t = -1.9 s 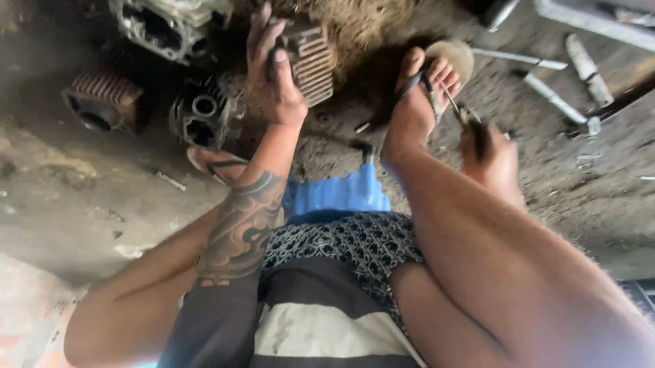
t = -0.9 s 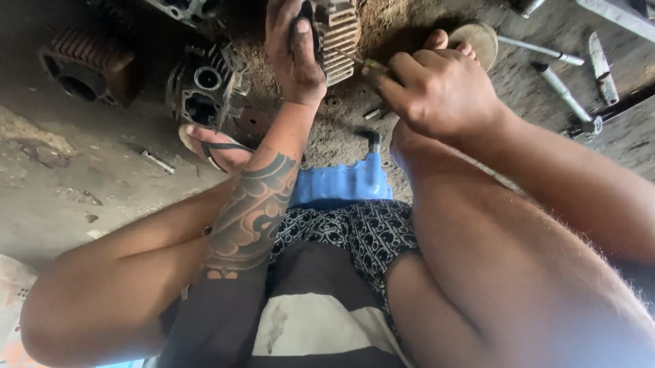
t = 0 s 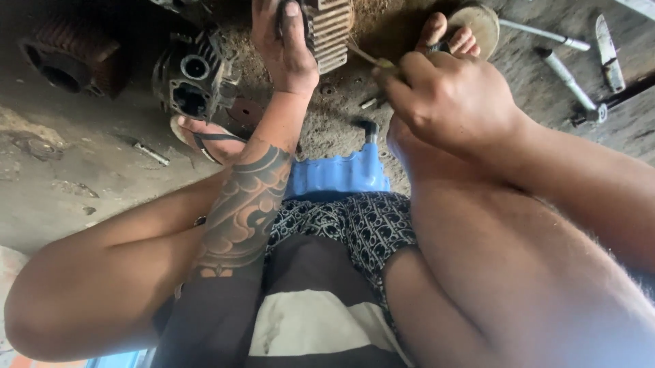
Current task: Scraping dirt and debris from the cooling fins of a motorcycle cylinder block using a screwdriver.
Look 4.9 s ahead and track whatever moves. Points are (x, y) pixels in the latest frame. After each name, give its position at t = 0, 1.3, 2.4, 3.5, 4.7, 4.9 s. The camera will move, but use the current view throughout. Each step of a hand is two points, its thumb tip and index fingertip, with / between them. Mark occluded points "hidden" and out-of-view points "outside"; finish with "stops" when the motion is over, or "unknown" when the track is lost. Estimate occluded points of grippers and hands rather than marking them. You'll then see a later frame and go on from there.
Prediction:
finned motorcycle cylinder block: (326, 27) (324, 9) (323, 4) (326, 14) (321, 8) (321, 7)
screwdriver with yellow-black handle: (383, 64) (398, 50) (402, 45) (395, 41) (391, 45) (399, 40)
right hand: (397, 76)/(392, 71) (401, 59)/(403, 47) (417, 49)/(440, 70) (401, 37)/(432, 44) (386, 51)/(434, 54) (387, 47)/(438, 51)

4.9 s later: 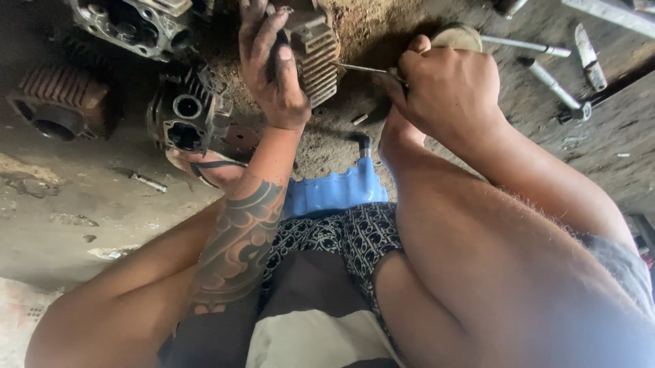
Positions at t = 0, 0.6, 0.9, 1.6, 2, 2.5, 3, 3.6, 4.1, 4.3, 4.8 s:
screwdriver with yellow-black handle: (387, 72) (377, 67) (349, 61) (377, 46) (377, 42) (347, 40) (370, 45) (365, 46) (357, 33) (355, 32) (356, 54)
left hand: (281, 54)/(285, 16) (281, 55)/(284, 17) (279, 54)/(280, 17) (285, 54)/(287, 17) (283, 54)/(285, 16) (263, 56)/(264, 16) (277, 59)/(276, 19) (275, 58)/(271, 17) (280, 56)/(277, 18) (271, 57)/(272, 19) (283, 63)/(278, 20)
right hand: (376, 79)/(426, 80) (401, 71)/(416, 78) (338, 63)/(376, 56) (375, 47)/(415, 53) (368, 49)/(417, 56) (357, 28)/(391, 49) (365, 51)/(413, 57) (380, 52)/(402, 64) (352, 28)/(391, 31) (348, 35)/(395, 36) (356, 46)/(408, 70)

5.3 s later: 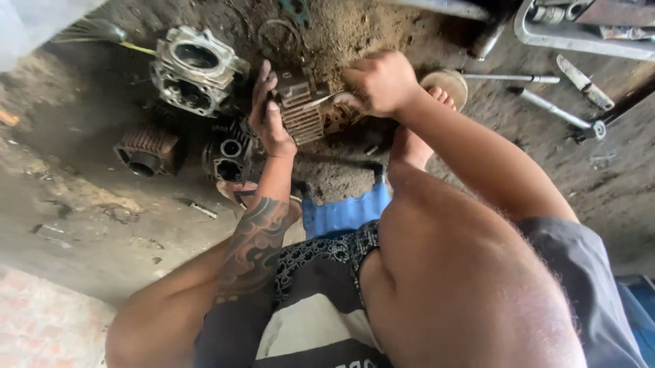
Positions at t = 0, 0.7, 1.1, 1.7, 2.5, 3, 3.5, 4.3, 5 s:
finned motorcycle cylinder block: (301, 108) (302, 110) (296, 107) (297, 113) (296, 113) (295, 111) (337, 98) (326, 96) (301, 102)
screwdriver with yellow-black handle: (342, 95) (348, 92) (330, 95) (337, 92) (331, 92) (342, 99) (430, 128) (394, 120) (354, 113)
left hand: (271, 108)/(274, 83) (278, 110)/(274, 82) (268, 115)/(263, 84) (270, 110)/(268, 82) (266, 104)/(264, 78) (267, 105)/(266, 73) (356, 130)/(320, 70) (336, 119)/(305, 58) (326, 111)/(278, 81)
right hand: (336, 102)/(358, 89) (344, 92)/(383, 94) (357, 79)/(366, 98) (330, 83)/(356, 88) (345, 86)/(351, 90) (342, 98)/(365, 106) (437, 124)/(421, 131) (392, 127)/(391, 114) (362, 123)/(348, 103)

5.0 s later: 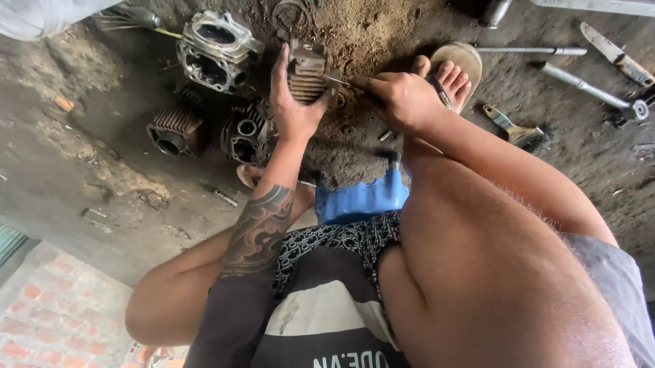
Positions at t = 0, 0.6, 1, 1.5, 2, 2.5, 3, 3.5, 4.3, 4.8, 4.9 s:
finned motorcycle cylinder block: (308, 74) (322, 74) (309, 74) (308, 74) (312, 72) (311, 72) (311, 71) (316, 66) (312, 67) (307, 74) (308, 73)
screwdriver with yellow-black handle: (360, 86) (363, 79) (354, 71) (363, 81) (368, 86) (357, 65) (360, 61) (357, 67) (353, 76) stops
right hand: (368, 96)/(355, 76) (380, 93)/(365, 77) (350, 81)/(342, 72) (361, 85)/(363, 70) (390, 104)/(380, 84) (382, 78)/(380, 66) (384, 59)/(388, 68) (382, 63)/(395, 62) (359, 88)/(372, 81) (358, 78)/(375, 84) (353, 79)/(365, 87)

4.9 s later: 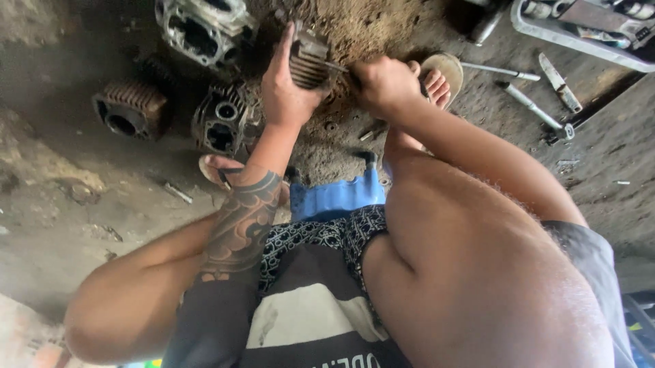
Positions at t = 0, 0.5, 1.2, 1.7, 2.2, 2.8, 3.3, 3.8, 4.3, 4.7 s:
finned motorcycle cylinder block: (309, 58) (311, 57) (309, 56) (310, 56) (306, 58) (323, 61) (318, 62) (326, 67) (311, 60) (316, 62)
screwdriver with yellow-black handle: (350, 71) (379, 90) (352, 82) (361, 84) (351, 82) (359, 82) (369, 90) (377, 103) (347, 80) (360, 92)
left hand: (335, 72)/(289, 29) (333, 70)/(288, 28) (335, 71)/(285, 26) (334, 73)/(285, 26) (326, 72)/(286, 31) (340, 78)/(295, 46) (334, 79)/(290, 41) (348, 94)/(298, 50) (327, 83)/(292, 40) (335, 80)/(294, 42)
right hand: (348, 73)/(359, 83) (388, 103)/(373, 81) (345, 79)/(341, 73) (356, 86)/(352, 71) (343, 83)/(352, 91) (351, 84)/(369, 91) (361, 92)/(375, 101) (374, 106)/(391, 111) (340, 82)/(354, 88) (350, 97)/(369, 109)

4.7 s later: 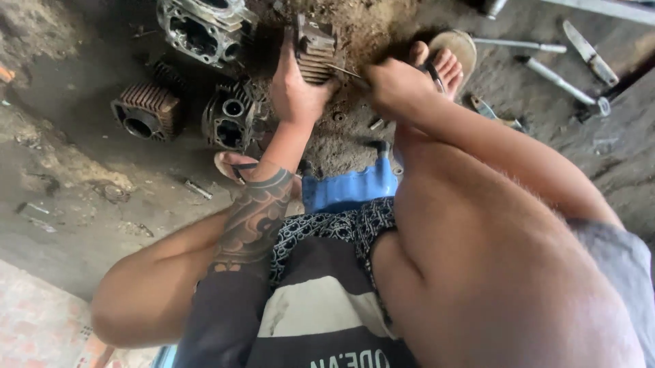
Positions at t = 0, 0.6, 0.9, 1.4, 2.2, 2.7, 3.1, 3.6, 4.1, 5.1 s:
screwdriver with yellow-black handle: (364, 79) (377, 89) (371, 82) (363, 71) (367, 81) (345, 69) (354, 76) (360, 71) (346, 68) (364, 82)
left hand: (338, 68)/(292, 33) (329, 83)/(282, 44) (336, 79)/(286, 48) (331, 82)/(286, 48) (328, 75)/(287, 49) (329, 84)/(282, 46) (330, 78)/(283, 46) (327, 84)/(283, 47) stops
right hand: (354, 84)/(375, 95) (373, 94)/(378, 90) (366, 86)/(385, 92) (358, 77)/(375, 79) (358, 85)/(379, 90) (349, 75)/(356, 68) (341, 80)/(371, 86) (361, 75)/(374, 77) (357, 67)/(360, 73) (358, 85)/(379, 90)

